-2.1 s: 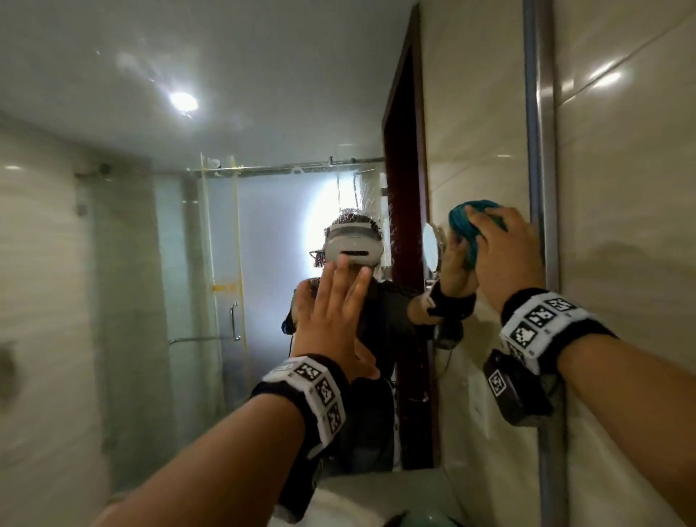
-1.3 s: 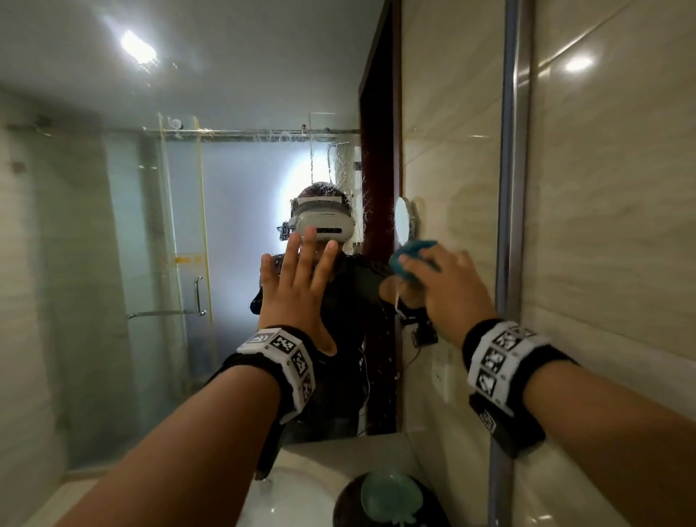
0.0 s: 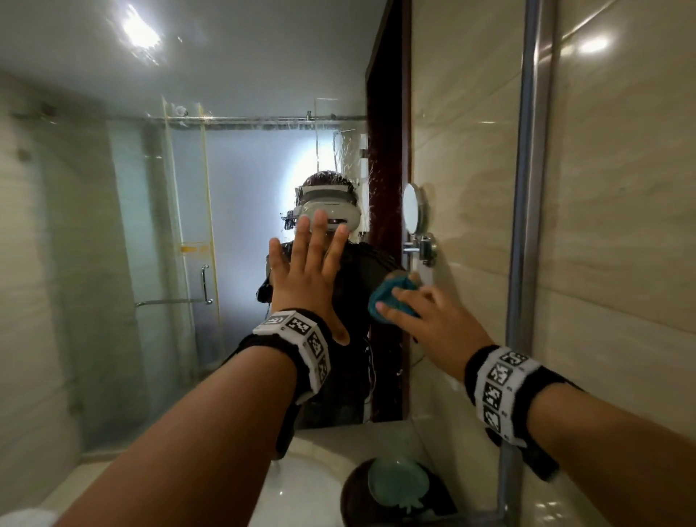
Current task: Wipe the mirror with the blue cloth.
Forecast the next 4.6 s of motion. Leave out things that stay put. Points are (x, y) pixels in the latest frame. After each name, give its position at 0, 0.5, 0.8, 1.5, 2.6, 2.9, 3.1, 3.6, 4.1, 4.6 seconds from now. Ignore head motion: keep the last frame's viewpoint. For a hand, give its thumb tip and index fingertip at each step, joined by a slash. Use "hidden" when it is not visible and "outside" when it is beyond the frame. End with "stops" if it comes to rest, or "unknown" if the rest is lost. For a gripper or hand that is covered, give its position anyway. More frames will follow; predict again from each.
blue cloth: (395, 299) (406, 257) (387, 373) (395, 404) (404, 396) (390, 413) (399, 460) (377, 413) (400, 457) (410, 515)
left hand: (354, 334)/(335, 221) (354, 383)/(341, 287) (356, 398)/(340, 305) (365, 416)/(338, 317) (350, 467)/(340, 392) (350, 492)/(339, 408) (349, 494)/(339, 413) (355, 502)/(337, 420) (357, 526)/(342, 448) (353, 526)/(343, 449)
right hand: (427, 334)/(388, 305) (417, 278)/(402, 253) (409, 391)/(382, 384) (423, 440)/(384, 419) (406, 423)/(390, 398) (405, 443)/(381, 415) (419, 500)/(387, 470) (386, 438)/(365, 412) (406, 480)/(389, 457) outside/(400, 519)

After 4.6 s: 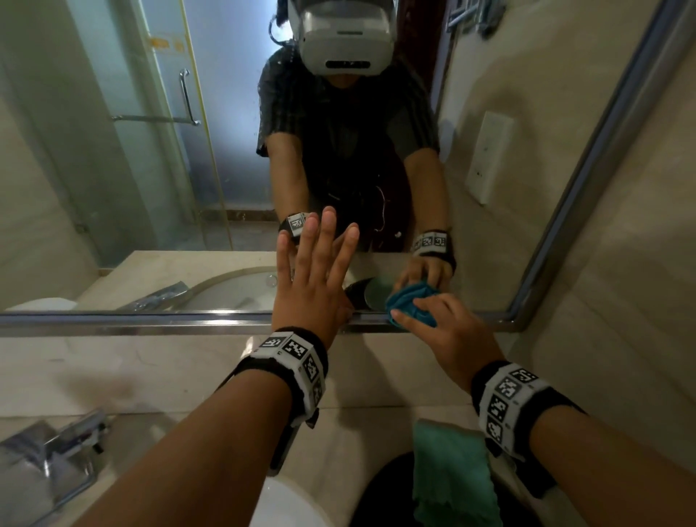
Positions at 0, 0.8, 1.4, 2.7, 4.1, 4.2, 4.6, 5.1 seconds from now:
blue cloth: (413, 305) (554, 10) (591, 2) outside (392, 96) (412, 135) (467, 67) (447, 253)
left hand: (349, 309)/(346, 227) (423, 179)/(417, 7) (431, 185)/(416, 10) (378, 54)/outside (327, 130)/outside (327, 132)/outside (363, 201)/(353, 54) (360, 274)/(375, 175)
right hand: (427, 324)/(401, 307) (532, 27)/(524, 0) (562, 14)/outside outside (427, 154)/(375, 104) (445, 183)/(397, 144) (459, 109)/(442, 51) (443, 260)/(430, 241)

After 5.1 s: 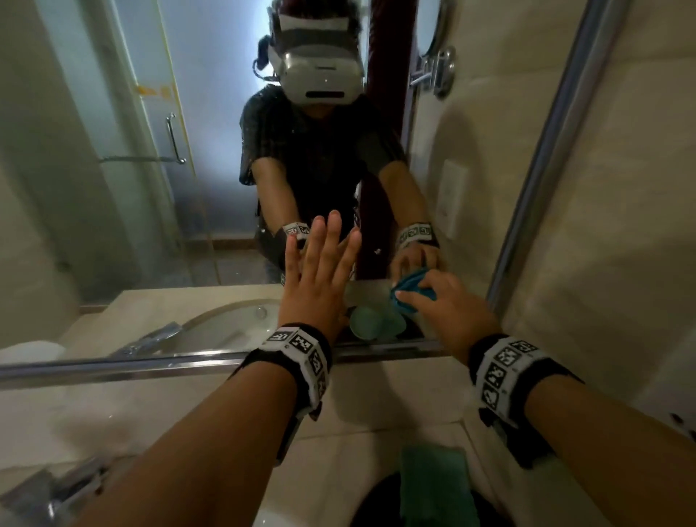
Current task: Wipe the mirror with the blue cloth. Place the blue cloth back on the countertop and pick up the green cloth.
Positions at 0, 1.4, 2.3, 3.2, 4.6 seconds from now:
blue cloth: (414, 291) (394, 505) hidden hidden hidden
left hand: (341, 312)/(349, 230) (364, 434)/(347, 347) outside outside outside/(394, 488)
right hand: (410, 298)/(400, 281) (396, 409)/(377, 399) outside outside outside/(468, 514)

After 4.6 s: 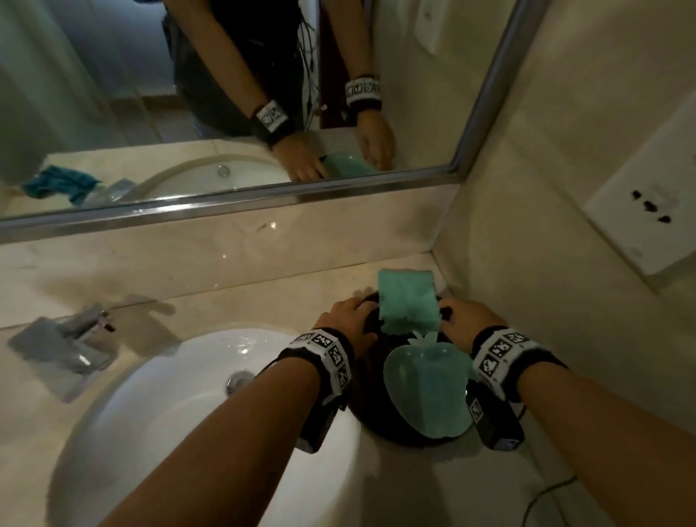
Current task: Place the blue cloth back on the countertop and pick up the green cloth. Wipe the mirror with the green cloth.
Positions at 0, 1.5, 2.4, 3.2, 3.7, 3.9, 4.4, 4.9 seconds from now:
light green cloth: (409, 301) (251, 271) outside hidden hidden hidden hidden hidden
left hand: (376, 335)/(375, 301) (147, 288)/(161, 259) outside unknown
right hand: (437, 319)/(435, 311) (257, 277)/(253, 269) unknown

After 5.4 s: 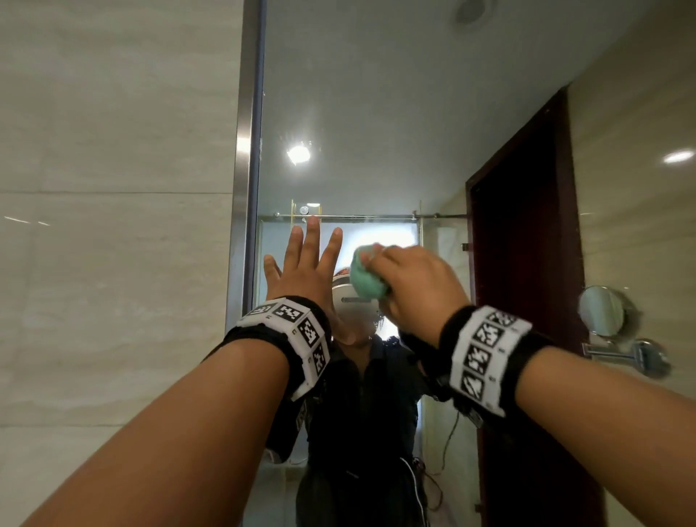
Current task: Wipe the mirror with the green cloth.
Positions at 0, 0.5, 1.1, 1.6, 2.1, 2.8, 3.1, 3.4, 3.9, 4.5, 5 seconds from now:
light green cloth: (368, 273) (388, 251) (386, 277) (385, 274) (384, 306) (402, 366) (409, 304) (398, 371) (394, 380) (395, 396) (410, 419)
left hand: (355, 339)/(336, 227) (355, 340)/(335, 227) (354, 340)/(335, 227) (354, 341)/(336, 230) (354, 340)/(336, 228) (355, 341)/(337, 228) (360, 339)/(342, 227) (382, 418)/(363, 295) (376, 437)/(358, 310) stops
right hand: (386, 302)/(368, 264) (401, 273)/(389, 237) (395, 323)/(382, 280) (397, 297)/(386, 263) (402, 343)/(388, 295) (435, 401)/(390, 360) (413, 324)/(402, 285) (425, 419)/(391, 378) (411, 428)/(384, 380) (425, 442)/(386, 394) (442, 474)/(400, 428)

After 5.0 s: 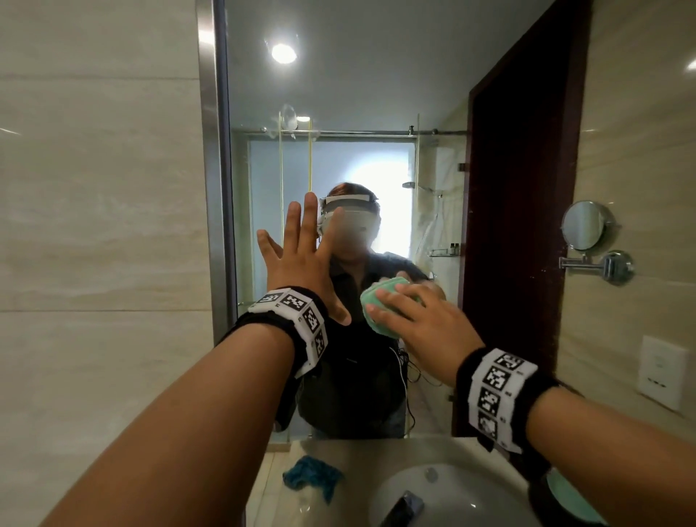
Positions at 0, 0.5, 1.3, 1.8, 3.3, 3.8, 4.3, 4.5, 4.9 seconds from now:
light green cloth: (384, 305) (403, 311) (414, 341) (381, 348) (400, 305) (393, 404) (386, 386) (387, 445) (389, 389)
left hand: (354, 318)/(335, 206) (354, 319)/(337, 207) (357, 335)/(344, 227) (360, 378)/(335, 282) (362, 382)/(334, 283) (363, 382)/(335, 283) (364, 447)/(342, 359) (361, 452)/(339, 362) (359, 456)/(340, 363)
right hand: (409, 348)/(374, 311) (426, 350)/(393, 308) (439, 385)/(406, 343) (398, 381)/(373, 349) (417, 331)/(399, 300) (409, 453)/(379, 412) (399, 429)/(377, 389) (409, 511)/(379, 465) (393, 412)/(379, 381)

